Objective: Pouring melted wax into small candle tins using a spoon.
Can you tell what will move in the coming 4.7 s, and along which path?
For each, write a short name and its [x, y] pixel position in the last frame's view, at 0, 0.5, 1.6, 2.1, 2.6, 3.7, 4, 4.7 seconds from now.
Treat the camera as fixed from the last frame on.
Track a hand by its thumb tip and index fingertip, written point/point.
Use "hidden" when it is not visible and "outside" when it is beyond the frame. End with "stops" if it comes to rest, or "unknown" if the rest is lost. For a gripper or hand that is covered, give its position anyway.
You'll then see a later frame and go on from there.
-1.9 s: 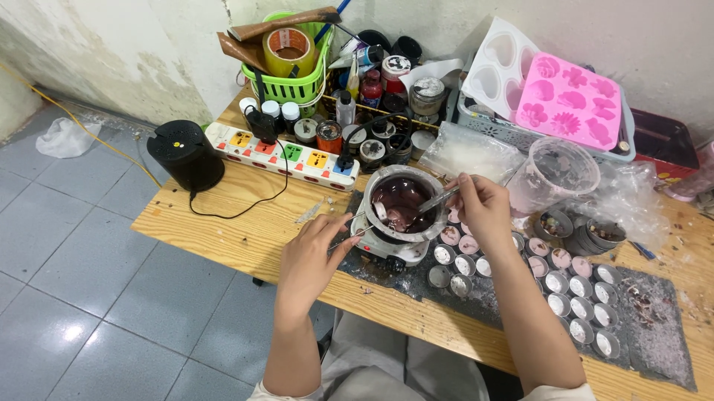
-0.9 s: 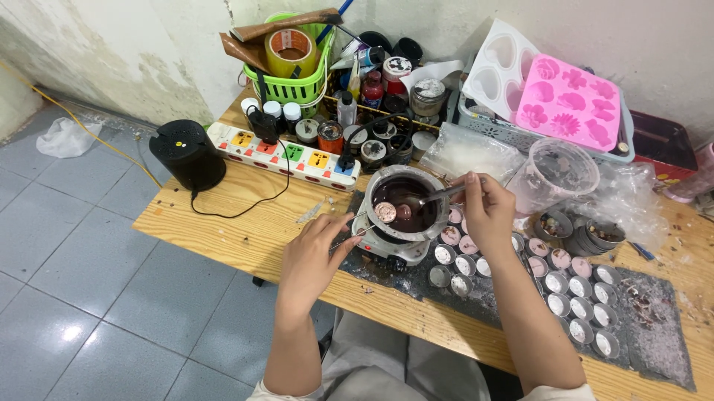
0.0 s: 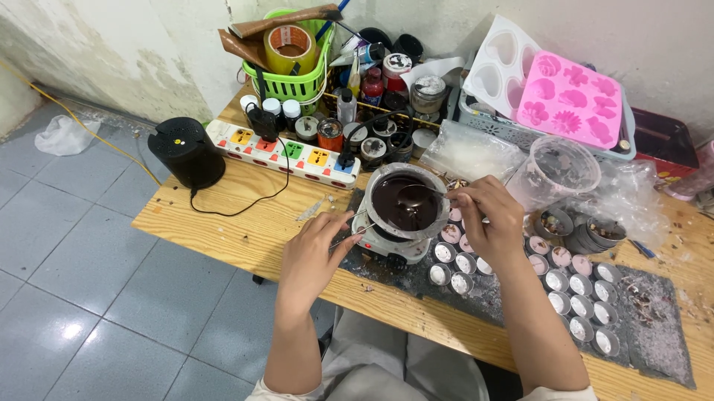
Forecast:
right hand: [456, 191]/[452, 192] [468, 179]/[460, 184] [467, 174]/[454, 181] [481, 167]/[464, 176] [461, 178]/[453, 183] [455, 182]/[448, 189] [461, 175]/[446, 185] [455, 178]/[444, 185]

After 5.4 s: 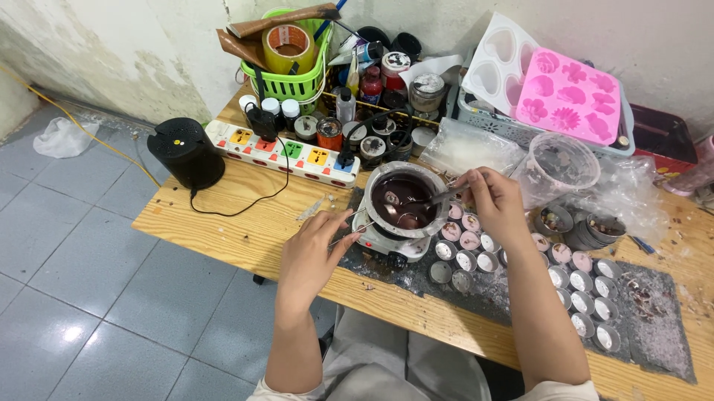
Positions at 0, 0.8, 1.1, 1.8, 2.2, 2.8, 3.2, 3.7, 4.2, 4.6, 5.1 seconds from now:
metal spoon: [441, 197] [439, 188] [438, 195] [436, 179] [431, 209] [435, 204] [421, 206] [440, 194] stops
right hand: [471, 172]/[459, 184] [451, 186]/[448, 186] [462, 172]/[449, 183] [484, 171]/[470, 177] [441, 209]/[444, 204] [450, 203]/[449, 198] [437, 208]/[432, 204] [457, 182]/[451, 188] [465, 170]/[450, 180] [515, 189]/[512, 182] [529, 276]/[543, 279]

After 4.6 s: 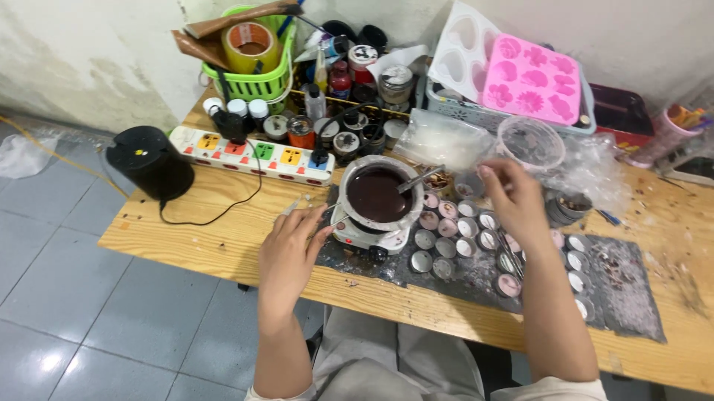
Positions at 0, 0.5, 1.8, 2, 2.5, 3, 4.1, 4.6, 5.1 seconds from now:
metal tweezers: [509, 256] [509, 246] [387, 189] [381, 194] [388, 182] [382, 185] [406, 201] [418, 191] [408, 181]
small round candle tin: hidden hidden hidden hidden hidden hidden [374, 207] [386, 196] [388, 203]
right hand: [484, 173]/[482, 167] [505, 256]/[519, 258] [413, 190]/[407, 177] [401, 198]/[394, 188] [413, 186]/[414, 177] [404, 191]/[405, 183] [425, 200]/[418, 197] [434, 191]/[432, 187] [424, 185]/[430, 178]

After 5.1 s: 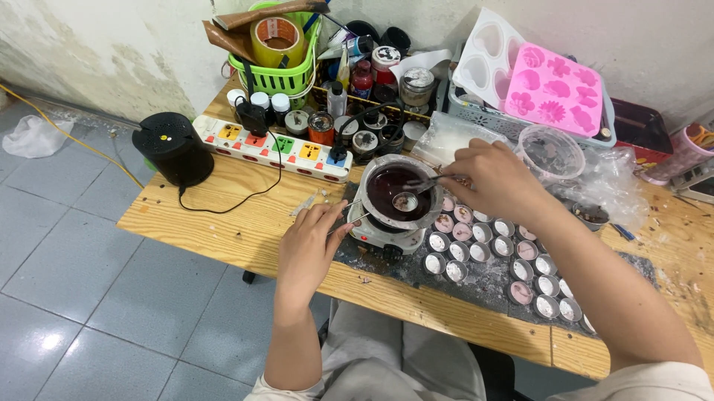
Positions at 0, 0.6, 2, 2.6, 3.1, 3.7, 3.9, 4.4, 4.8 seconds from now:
metal tweezers: [430, 180] [441, 209] [466, 213] [462, 204] [507, 202] [497, 254] [495, 266] [491, 268] [446, 200]
small round candle tin: [405, 202] [413, 206] [450, 205] [431, 199] [477, 197] [476, 271] stops
right hand: [443, 186]/[448, 180] [468, 226]/[465, 218] [475, 226]/[479, 218] [479, 218]/[480, 212] [527, 216]/[530, 213] [525, 273]/[521, 272] [520, 280]/[517, 280] [503, 278]/[510, 277] [469, 211]/[473, 203]

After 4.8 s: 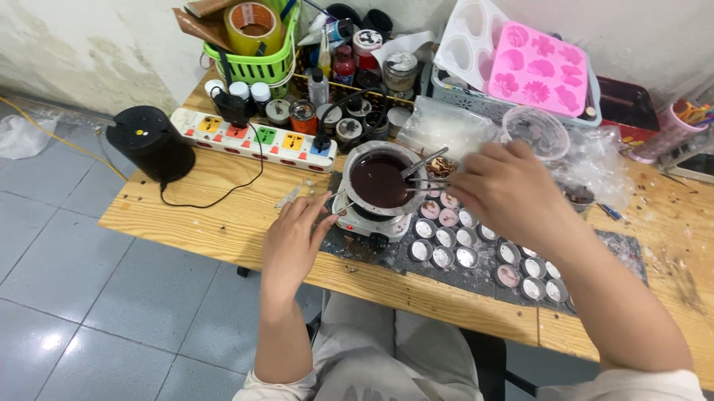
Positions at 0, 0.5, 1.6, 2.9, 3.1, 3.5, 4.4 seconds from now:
metal tweezers: [428, 185] [380, 176] [397, 178] [402, 165] [395, 179] [393, 174] [387, 177]
small round candle tin: hidden [357, 184] [377, 175] [380, 174] hidden hidden hidden
right hand: [451, 195]/[457, 187] [394, 179]/[396, 171] [405, 180]/[422, 178] [418, 170]/[428, 168] [407, 181]/[418, 180] [403, 182]/[410, 179] [396, 182]/[400, 176]

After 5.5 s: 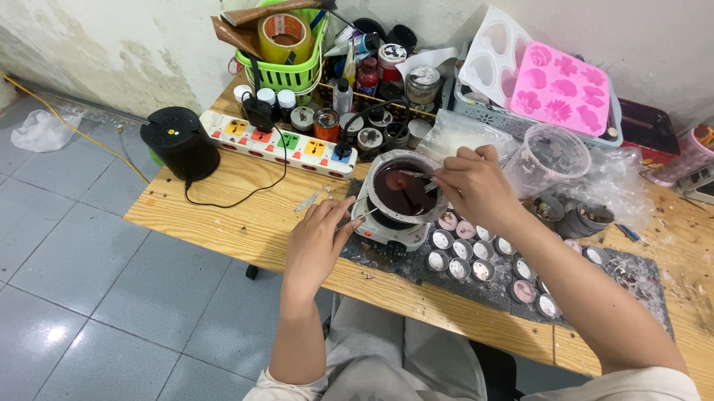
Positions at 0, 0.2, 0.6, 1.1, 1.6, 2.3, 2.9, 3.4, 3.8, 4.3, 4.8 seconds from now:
metal tweezers: [419, 175] [422, 181] [418, 181] [431, 172] [422, 173] [424, 173] [424, 167] [421, 179] [427, 175] [425, 167] [439, 179]
small round candle tin: [395, 180] [395, 180] [395, 178] [407, 169] [396, 177] [403, 171] [401, 164] [394, 176] [403, 171] [403, 162] [413, 171]
right hand: [436, 185]/[437, 181] [439, 189]/[442, 183] [431, 190]/[432, 185] [444, 181]/[445, 175] [441, 182]/[444, 179] [439, 181]/[438, 177] [436, 177]/[435, 171] [438, 191]/[439, 183] [439, 185]/[438, 181] [438, 181]/[436, 174] [453, 192]/[450, 186]

